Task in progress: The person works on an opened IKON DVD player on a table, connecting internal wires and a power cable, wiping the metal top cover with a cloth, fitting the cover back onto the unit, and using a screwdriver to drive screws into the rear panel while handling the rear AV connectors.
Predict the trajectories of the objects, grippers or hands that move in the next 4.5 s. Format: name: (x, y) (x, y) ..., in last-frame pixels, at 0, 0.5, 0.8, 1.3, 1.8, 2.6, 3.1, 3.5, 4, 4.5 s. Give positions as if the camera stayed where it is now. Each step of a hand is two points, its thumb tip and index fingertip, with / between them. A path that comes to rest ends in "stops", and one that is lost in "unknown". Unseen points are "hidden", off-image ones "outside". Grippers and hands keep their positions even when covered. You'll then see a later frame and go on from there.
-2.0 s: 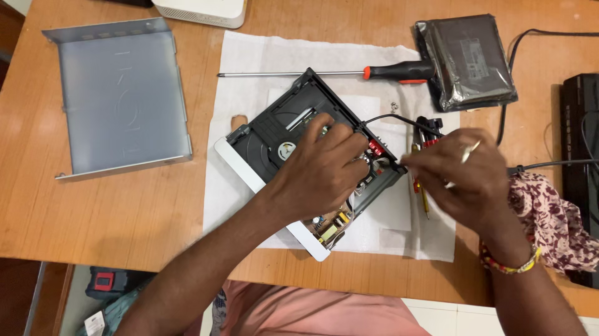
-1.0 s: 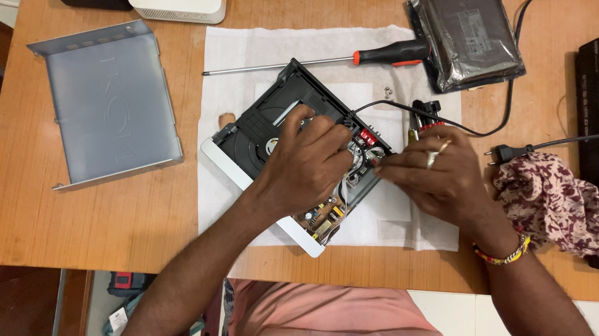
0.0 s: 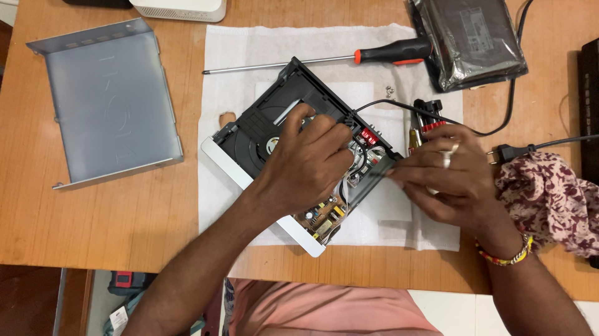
black tweezers: (379, 175) (383, 159) (380, 162) hidden hidden hidden (389, 161) (374, 176) (367, 170) (369, 177)
left hand: (348, 159)/(339, 164) (347, 189)/(362, 178) (351, 203)/(348, 182) (360, 193)/(350, 176) (361, 194)/(350, 173) (358, 190)/(347, 172) (358, 189)/(351, 173) (347, 178)/(359, 163) (348, 162)/(353, 154) (346, 163)/(350, 153)
right hand: (394, 178)/(394, 179) (395, 166)/(394, 165) (397, 171)/(394, 169) (396, 181)/(381, 176) (390, 176)/(385, 178) (390, 167)/(380, 164) (405, 163)/(402, 161) (392, 180)/(390, 179) (385, 179)/(384, 178) (389, 182)/(385, 181)

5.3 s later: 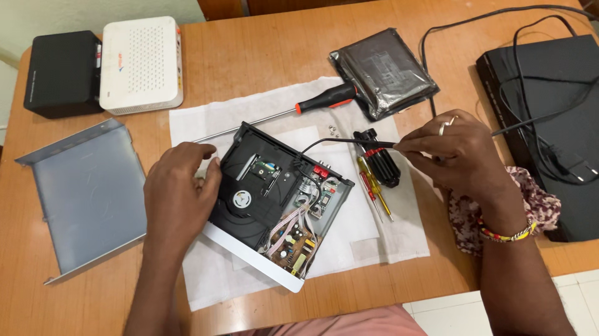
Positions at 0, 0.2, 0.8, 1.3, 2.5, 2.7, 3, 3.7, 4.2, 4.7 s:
opened DVD player with white front: (276, 205) (275, 203) (277, 202) (277, 201) (275, 197) (284, 198) (290, 202) (294, 203) (294, 214) (290, 211)
black tweezers: (376, 143) (380, 146) (394, 200) hidden (394, 206) stops
black power cable: (379, 143) (379, 143) (379, 143) (379, 143) (379, 143) (379, 143) (379, 143) (379, 143) (336, 126) (323, 127)
left hand: (217, 160)/(214, 153) (217, 160)/(211, 154) (220, 162)/(218, 167) (218, 155)/(212, 184) (216, 181)/(222, 182) (223, 196)/(222, 188) (231, 206)/(231, 193) (236, 211)/(229, 200) (232, 213)/(211, 203) (300, 136)/(300, 137)
right hand: (404, 154)/(402, 147) (405, 158)/(404, 150) (403, 213)/(404, 208) (356, 196)/(355, 178) (345, 144)/(345, 143) (341, 141)/(341, 139) (340, 138)/(341, 139) (345, 137)/(339, 133) (336, 142)/(337, 134) (326, 125)/(312, 127)

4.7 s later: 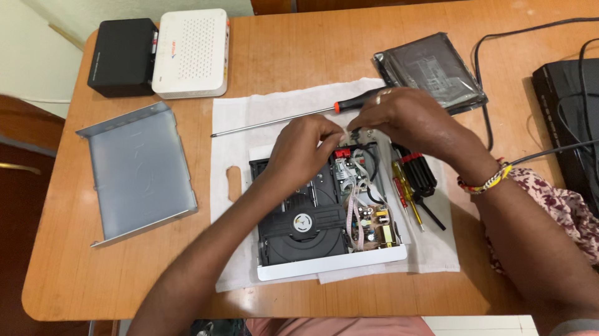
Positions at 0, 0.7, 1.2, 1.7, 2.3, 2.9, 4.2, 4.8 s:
black power cable: (360, 133) (381, 122) (429, 138) stops
left hand: (342, 136)/(342, 137) (362, 137)/(357, 140) (361, 137)/(362, 130) (364, 138)/(367, 131) (365, 141)/(367, 133) (368, 134)/(364, 133) (367, 135)/(368, 128) (373, 139)/(375, 125)
right hand: (369, 127)/(354, 129) (388, 135)/(381, 131) (385, 175)/(377, 168) (379, 162)/(376, 147) (375, 161)/(375, 135) (374, 157)/(371, 140) (378, 152)/(377, 138) (386, 150)/(384, 140)

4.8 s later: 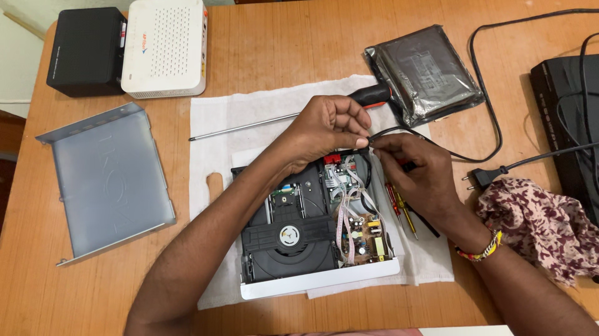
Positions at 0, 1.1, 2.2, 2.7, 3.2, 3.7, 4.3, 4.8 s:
black power cable: (429, 142) (425, 144) (425, 149) (421, 148) (434, 163) stops
left hand: (364, 143)/(366, 128) (360, 137)/(367, 124) (357, 144)/(359, 132) (352, 164)/(351, 152) (329, 235)/(362, 206) (348, 229)/(369, 204) (350, 233)/(364, 209) (356, 234)/(368, 213)
right hand: (379, 155)/(376, 144) (361, 165)/(363, 153) (377, 173)/(367, 164) (380, 184)/(362, 180) (395, 218)/(373, 196) (392, 236)/(389, 220) (399, 238)/(387, 217) (397, 246)/(385, 227)

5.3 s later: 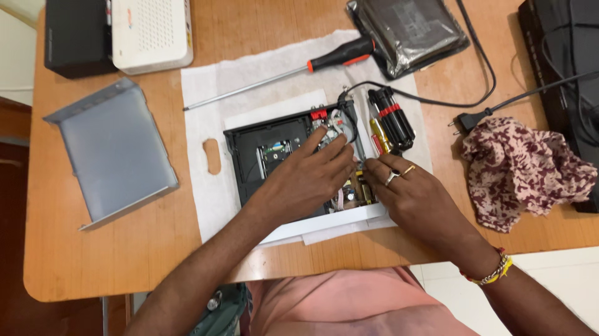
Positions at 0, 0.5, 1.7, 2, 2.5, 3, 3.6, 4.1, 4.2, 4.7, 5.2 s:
grey metal top cover: (116, 154) (116, 154) (116, 154) (116, 154) (116, 154) (116, 154) (116, 154) (116, 154) (116, 154) (107, 150) (152, 78)
maroon floral cloth: (525, 169) (525, 169) (525, 169) (525, 169) (525, 169) (525, 169) (525, 169) (492, 169) (491, 170) (519, 148) (524, 56)
left hand: (337, 179)/(350, 157) (330, 176)/(346, 155) (338, 177)/(336, 170) (297, 179)/(321, 150) (239, 190)/(220, 159) (219, 191)/(217, 160) (190, 191)/(158, 161) (139, 217)/(104, 201) (136, 214)/(120, 202) (132, 205)/(133, 198) (174, 217)/(175, 198)
right hand: (380, 193)/(370, 177) (380, 181)/(364, 166) (379, 190)/(363, 173) (368, 181)/(348, 155) (390, 170)/(381, 152) (367, 164)/(365, 153) (377, 152)/(375, 141) (490, 146)/(502, 112) (501, 189)/(511, 130) (518, 153)/(519, 137) (586, 48)/(581, 13)

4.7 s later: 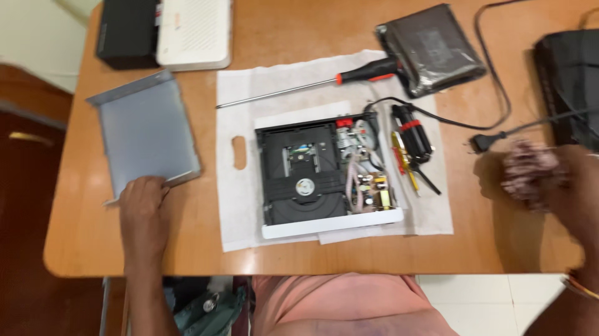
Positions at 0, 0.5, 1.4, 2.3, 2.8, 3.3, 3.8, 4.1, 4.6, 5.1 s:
grey metal top cover: (147, 136) (212, 68) (511, 61) (464, 88) (496, 70) (448, 22) (495, 100) (456, 106) (451, 105) (452, 57)
maroon floral cloth: (533, 174) (545, 85) outside (498, 40) (411, 88) (419, 110) (430, 61) (462, 25) outside (479, 86)
left hand: (161, 190)/(163, 184) (213, 197)/(218, 178) (423, 163)/(366, 36) (376, 92)/(390, 74) (375, 84)/(397, 69) (340, 66)/(353, 50) (393, 97)/(405, 89) (389, 98)/(396, 96) (387, 92)/(395, 98) (375, 80)/(382, 73)
right hand: (534, 175)/(535, 159) outside outside (542, 62)/(552, 22) (397, 119)/(392, 104) (427, 134)/(416, 115) (414, 108)/(410, 78) (490, 44)/outside (588, 33)/outside (501, 109)/(494, 90)

